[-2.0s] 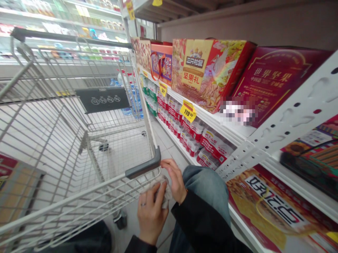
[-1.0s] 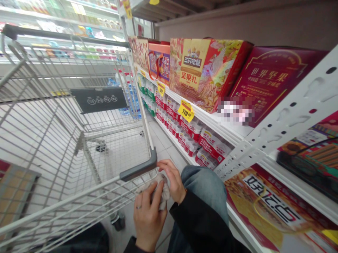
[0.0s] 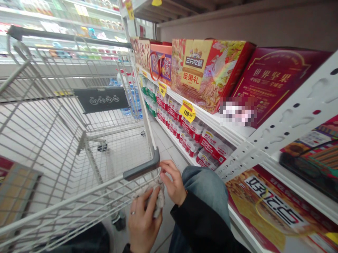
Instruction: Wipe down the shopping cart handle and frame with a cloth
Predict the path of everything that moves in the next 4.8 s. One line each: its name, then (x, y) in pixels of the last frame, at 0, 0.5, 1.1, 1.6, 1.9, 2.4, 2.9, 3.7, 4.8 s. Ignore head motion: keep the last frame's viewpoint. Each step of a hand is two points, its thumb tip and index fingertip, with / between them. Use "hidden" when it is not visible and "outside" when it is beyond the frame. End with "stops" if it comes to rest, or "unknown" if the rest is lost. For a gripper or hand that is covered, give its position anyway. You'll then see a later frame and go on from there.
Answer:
gray-white cloth: (155, 195) (154, 200) (151, 200) (149, 202) (148, 202) (143, 206) (140, 205) (130, 214) (119, 219)
left hand: (155, 202)/(158, 189) (153, 203)/(156, 190) (150, 204)/(154, 191) (149, 205)/(152, 194) (149, 204)/(151, 193) (145, 209)/(145, 198) (143, 209)/(143, 198) (134, 212)/(133, 202) (124, 218)/(120, 208)
right hand: (161, 175)/(156, 165) (157, 178)/(156, 164) (157, 178)/(156, 164) (157, 178)/(156, 164) (157, 178)/(156, 164) (157, 178)/(157, 164) (151, 182)/(147, 181) (148, 191)/(141, 186) (157, 183)/(145, 180)

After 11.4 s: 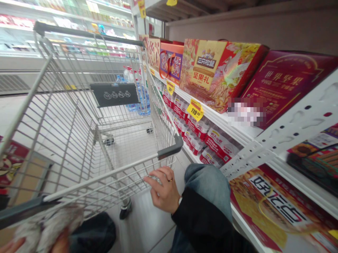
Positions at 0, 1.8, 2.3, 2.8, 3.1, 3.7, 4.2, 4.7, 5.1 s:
gray-white cloth: hidden hidden hidden hidden (118, 200) (128, 199) (138, 195) (138, 193) (142, 194)
metal shopping cart: (108, 129) (111, 127) (113, 126) (114, 127) (115, 126) stops
right hand: (155, 187)/(144, 179) (168, 171)/(169, 160) (171, 169)/(173, 157) (172, 169)/(172, 158) (172, 169)/(172, 158) (172, 170)/(171, 158) (171, 172)/(170, 160) (168, 175)/(167, 164) (168, 175)/(165, 166)

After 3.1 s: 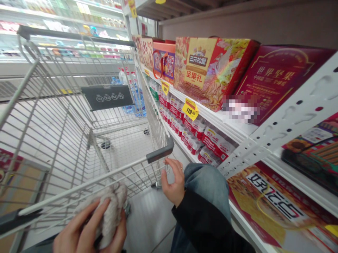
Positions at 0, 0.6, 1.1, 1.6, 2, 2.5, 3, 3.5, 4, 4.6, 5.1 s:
gray-white cloth: (108, 208) (119, 205) (129, 201) (129, 199) (133, 200) (138, 199) (147, 195) (152, 193) (155, 189) (160, 186) (164, 184)
left hand: (123, 211)/(106, 202) (127, 206)/(116, 197) (134, 204)/(129, 193) (135, 204)/(129, 195) (137, 205)/(133, 194) (143, 200)/(140, 189) (148, 198)/(150, 187) (152, 198)/(155, 185) (156, 193)/(159, 181) (160, 192)/(165, 180) (162, 191)/(169, 178)
right hand: (166, 171)/(164, 160) (165, 173)/(164, 160) (164, 174)/(163, 162) (162, 178)/(159, 167) (161, 178)/(158, 169) (161, 178)/(157, 169) (162, 178)/(157, 170) (168, 174)/(157, 169) (168, 169)/(158, 168) (175, 164)/(166, 158) (178, 163)/(165, 159)

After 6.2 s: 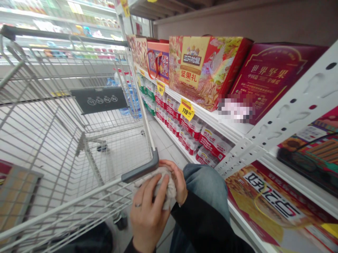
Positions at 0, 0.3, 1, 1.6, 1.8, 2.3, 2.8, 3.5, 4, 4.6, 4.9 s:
gray-white cloth: (163, 187) (155, 191) (148, 198) (136, 201) (140, 199) (128, 210) (129, 212) (125, 215) (127, 215) (115, 223) (120, 221)
metal shopping cart: (89, 133) (89, 134) (89, 134) (88, 134) (87, 135) (88, 135) (86, 136) (88, 138) (91, 138) (98, 136) (95, 138)
left hand: (161, 194)/(168, 180) (155, 200)/(160, 186) (146, 203)/(149, 192) (138, 207)/(137, 199) (141, 205)/(141, 193) (134, 211)/(132, 202) (131, 221)/(133, 205) (129, 223)/(129, 207) (128, 225)/(131, 206) (118, 233)/(117, 215) (122, 230)/(123, 211)
right hand: (176, 166)/(161, 162) (176, 167)/(160, 163) (168, 174)/(158, 165) (152, 182)/(151, 177) (152, 182)/(151, 177) (154, 179)/(152, 177) (157, 179)/(156, 178) (159, 177)/(158, 176) (162, 175)/(165, 171) (167, 171)/(171, 171) (154, 188)/(148, 188)

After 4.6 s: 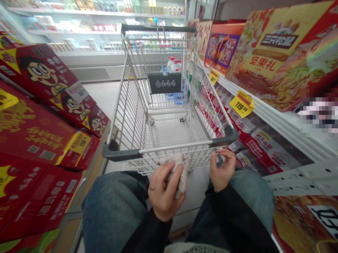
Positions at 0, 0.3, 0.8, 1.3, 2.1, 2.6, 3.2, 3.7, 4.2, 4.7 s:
gray-white cloth: (177, 173) (178, 173) (171, 174) (166, 174) (152, 175) (144, 178) (127, 178) (118, 179) (133, 176) (153, 172)
left hand: (177, 180)/(182, 168) (178, 180)/(183, 168) (173, 179)/(175, 167) (165, 180)/(167, 169) (154, 180)/(152, 171) (147, 182)/(144, 173) (135, 181)/(123, 174) (125, 178)/(112, 171) (142, 177)/(124, 173) (156, 178)/(151, 168)
right hand: (214, 154)/(219, 156) (201, 164)/(199, 161) (197, 165)/(191, 160) stops

